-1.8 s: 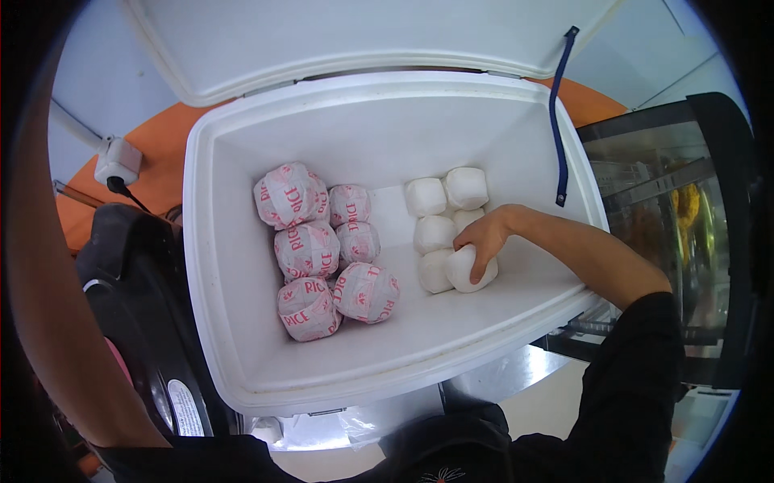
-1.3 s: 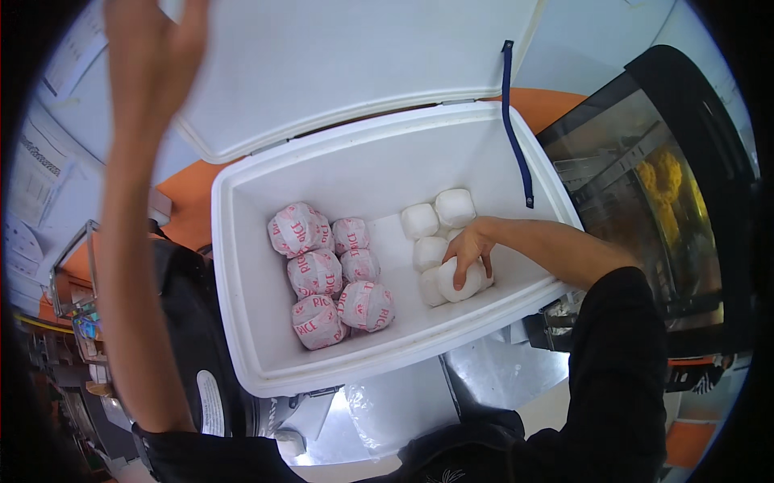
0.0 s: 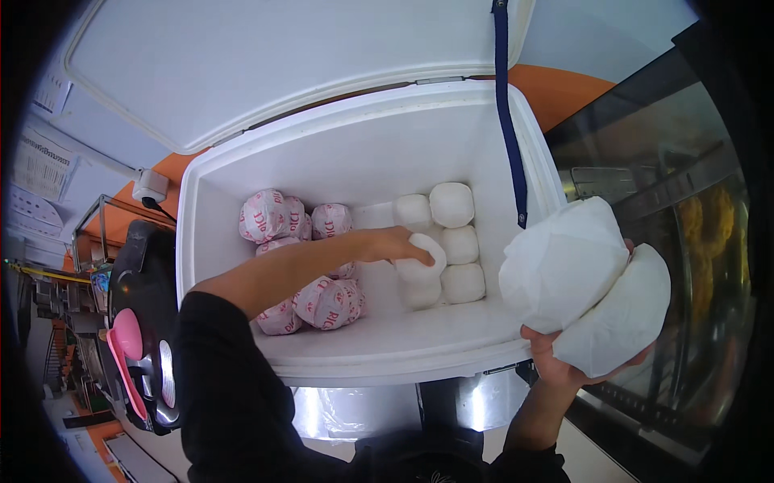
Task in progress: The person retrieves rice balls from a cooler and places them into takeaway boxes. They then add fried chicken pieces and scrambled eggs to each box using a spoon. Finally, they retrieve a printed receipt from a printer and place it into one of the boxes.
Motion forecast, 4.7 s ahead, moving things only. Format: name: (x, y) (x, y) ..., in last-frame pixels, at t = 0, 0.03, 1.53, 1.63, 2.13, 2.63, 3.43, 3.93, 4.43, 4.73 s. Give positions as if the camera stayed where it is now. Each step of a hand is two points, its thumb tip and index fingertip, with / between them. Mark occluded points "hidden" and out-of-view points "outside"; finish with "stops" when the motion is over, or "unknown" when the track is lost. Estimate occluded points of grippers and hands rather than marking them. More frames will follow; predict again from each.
white paper-wrapped rice ball: (562, 263) (562, 264) (539, 179) (577, 161) hidden outside (363, 462) (584, 449) (710, 368) (707, 295)
white paper-wrapped rice ball: (619, 314) (619, 314) (608, 247) (660, 245) hidden hidden outside (606, 467) (719, 374) (718, 351)
white paper-wrapped rice ball: (421, 292) (421, 292) (282, 163) (225, 173) (61, 86) (53, 160) (151, 427) (555, 443) (657, 376) (692, 339)
white paper-wrapped rice ball: (421, 258) (421, 261) (241, 187) (180, 210) hidden (40, 206) (154, 460) (540, 453) (649, 377) (686, 341)
blue and white cooler lid: (296, 48) (296, 48) (296, 48) (296, 48) outside (182, 33) outside outside hidden hidden
left hand: (433, 267)/(420, 251) (433, 273)/(421, 253) (191, 182)/(237, 140) (135, 211)/(171, 139) unknown
right hand: (657, 343)/(623, 240) (656, 344)/(623, 241) (640, 270)/(601, 182) (700, 279)/(658, 165) unknown

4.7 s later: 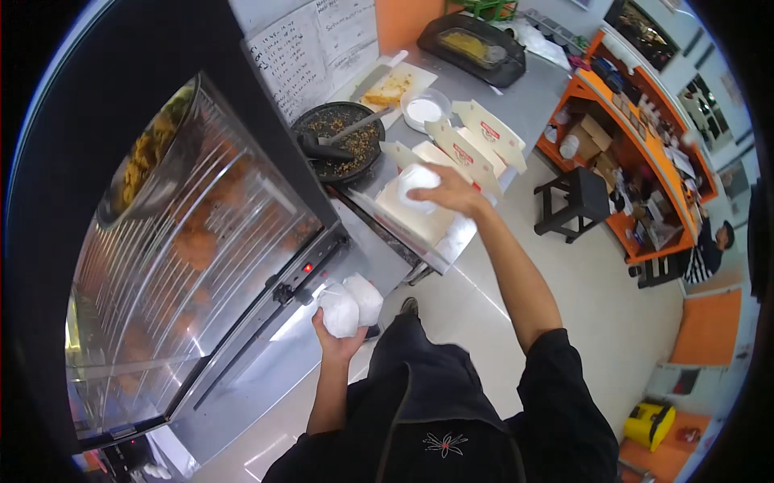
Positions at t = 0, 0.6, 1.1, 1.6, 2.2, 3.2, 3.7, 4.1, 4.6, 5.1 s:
white paper-wrapped rice ball: (418, 187) (404, 220) (417, 206) stops
white paper-wrapped rice ball: (487, 267) (444, 198) (423, 166) (432, 170) (443, 174) stops
white paper-wrapped rice ball: (362, 299) (372, 280) (411, 238) (474, 147) (476, 157) (480, 154) (483, 152) (483, 152) hidden hidden
white paper-wrapped rice ball: (339, 313) (371, 289) (417, 247) (473, 161) (496, 189) (506, 111) (476, 131) hidden hidden hidden
red and cream takeaway box: (443, 169) (443, 169) (428, 185) (438, 167) stops
red and cream takeaway box: (467, 155) (467, 155) (467, 155) (467, 155) (467, 155) (485, 135) (490, 151) stops
red and cream takeaway box: (491, 134) (491, 134) (491, 134) (491, 134) (491, 134) (491, 134) (491, 134) (495, 125) (507, 124) (507, 124)
left hand: (314, 309)/(345, 281) (353, 295)/(351, 263) (400, 260)/(390, 232) (471, 154)/(456, 148) (504, 178)/(480, 175) (518, 119)/(497, 102) (493, 155)/(479, 142) (402, 222)/(390, 209) unknown
right hand: (410, 196)/(413, 172) (412, 218)/(405, 199) (416, 181)/(421, 166) (485, 132)/(467, 136) (477, 155)/(476, 142) (508, 117)/(494, 109) (483, 141)/(478, 129) (507, 118)/(501, 113) unknown

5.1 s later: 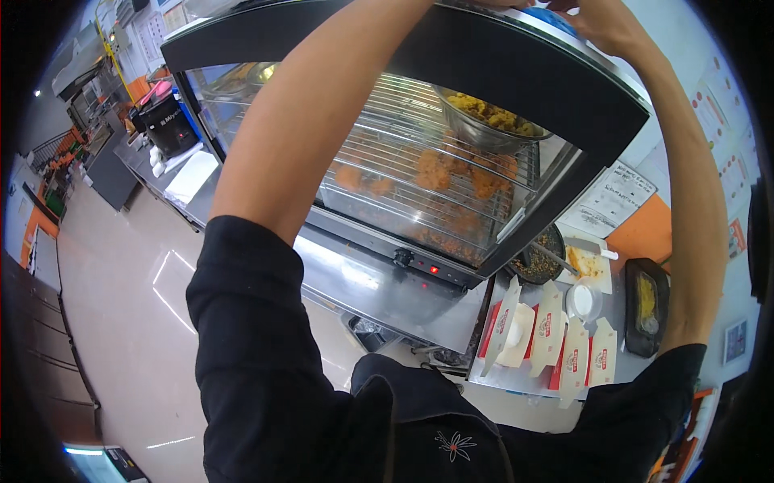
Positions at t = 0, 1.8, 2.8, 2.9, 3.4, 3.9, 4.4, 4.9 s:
left hand: (522, 1)/outside (585, 13)/outside (604, 171)/(594, 132) (530, 270)/(539, 194) (461, 380)/(456, 362) (439, 396)/(435, 388) (452, 393)/(448, 389) (437, 390)/(431, 382)

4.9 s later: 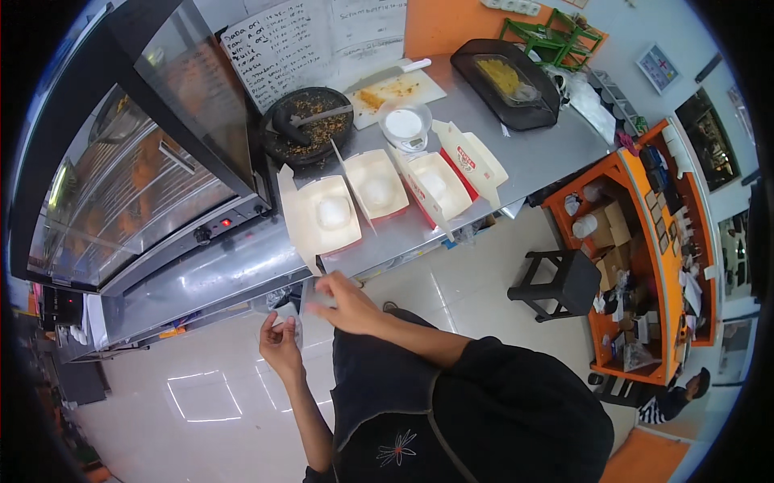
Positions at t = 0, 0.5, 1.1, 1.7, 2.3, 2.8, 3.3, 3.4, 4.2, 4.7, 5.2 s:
red and cream takeaway box: (435, 188) (435, 188) (435, 188) (435, 188) (435, 188) (433, 227) (437, 223) (439, 223) (435, 210) (435, 204) (436, 202)
red and cream takeaway box: (473, 163) (473, 163) (473, 163) (473, 163) (473, 163) (469, 141) hidden hidden hidden (498, 162) (498, 162)
left hand: (292, 319)/(285, 315) (329, 315)/(324, 311) (311, 328)/(305, 325) (354, 287)/(347, 279) (438, 142)/(438, 135) (413, 193)/(412, 181) (412, 192)/(420, 177) (412, 194)/(420, 177) (433, 170)/(426, 167) (426, 169)/(418, 169) (421, 168)/(401, 165)
right hand: (310, 306)/(316, 289) (344, 305)/(343, 302) (336, 303)/(332, 296) (353, 263)/(332, 264) (572, 176)/(545, 157) (504, 124)/(488, 122) unknown

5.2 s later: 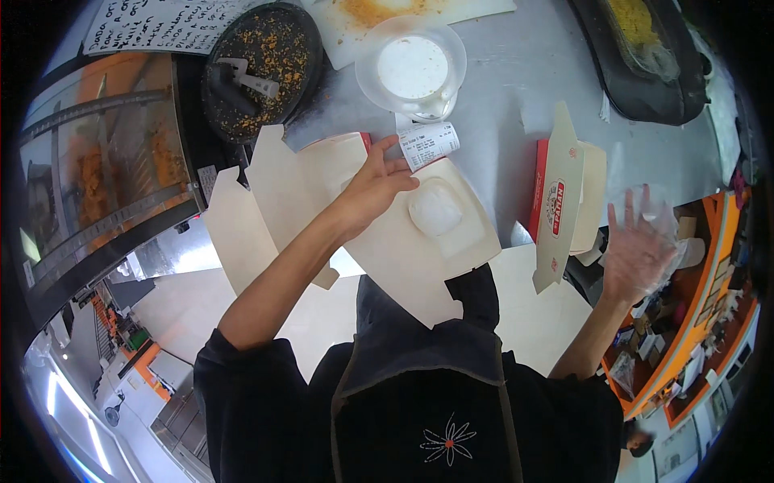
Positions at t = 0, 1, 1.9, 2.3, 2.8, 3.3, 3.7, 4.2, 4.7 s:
printed paper receipt: (428, 145) (433, 162) stops
left hand: (416, 178)/(397, 142) (413, 165)/(403, 134) (610, 334)/(615, 313) (603, 324)/(607, 310) (585, 329)/(589, 317) (576, 322)/(589, 313) (583, 330)/(589, 325) (579, 345)/(588, 343) (583, 335)/(598, 336)
right hand: (679, 250)/(663, 198) (668, 292)/(666, 250) (708, 320)/(713, 229) (699, 288)/(698, 198) (684, 272)/(665, 191) (663, 252)/(642, 171) (686, 273)/(662, 174) (701, 300)/(687, 175) (706, 284)/(698, 172)

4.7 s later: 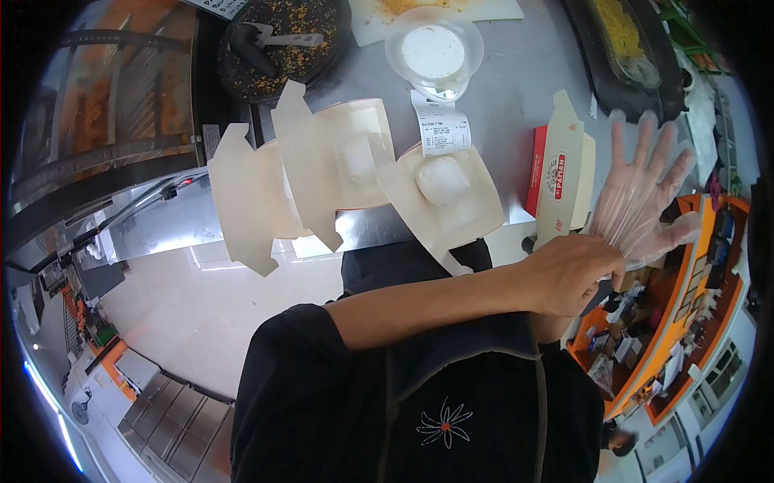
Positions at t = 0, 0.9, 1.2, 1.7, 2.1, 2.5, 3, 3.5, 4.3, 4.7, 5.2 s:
sliding glass warmer door: hidden hidden hidden hidden hidden hidden hidden (71, 209) (59, 238) stops
left hand: (594, 285)/(609, 282) (569, 302)/(580, 294) (495, 374)/(509, 369) (462, 397)/(483, 404) (496, 368)/(521, 360) (479, 337)/(507, 329) (463, 355)/(493, 348) (113, 192)/(89, 205) (88, 220)/(67, 234) (112, 252)/(96, 257) (167, 270)/(152, 266)
right hand: (696, 212)/(676, 142) (674, 213)/(663, 134) (613, 323)/(639, 225) (550, 355)/(594, 267) (578, 312)/(610, 214) (556, 280)/(591, 178) (540, 283)/(586, 170) (444, 255)/(498, 112) (120, 189)/(131, 149) (126, 169)/(136, 133) (136, 137)/(137, 115)

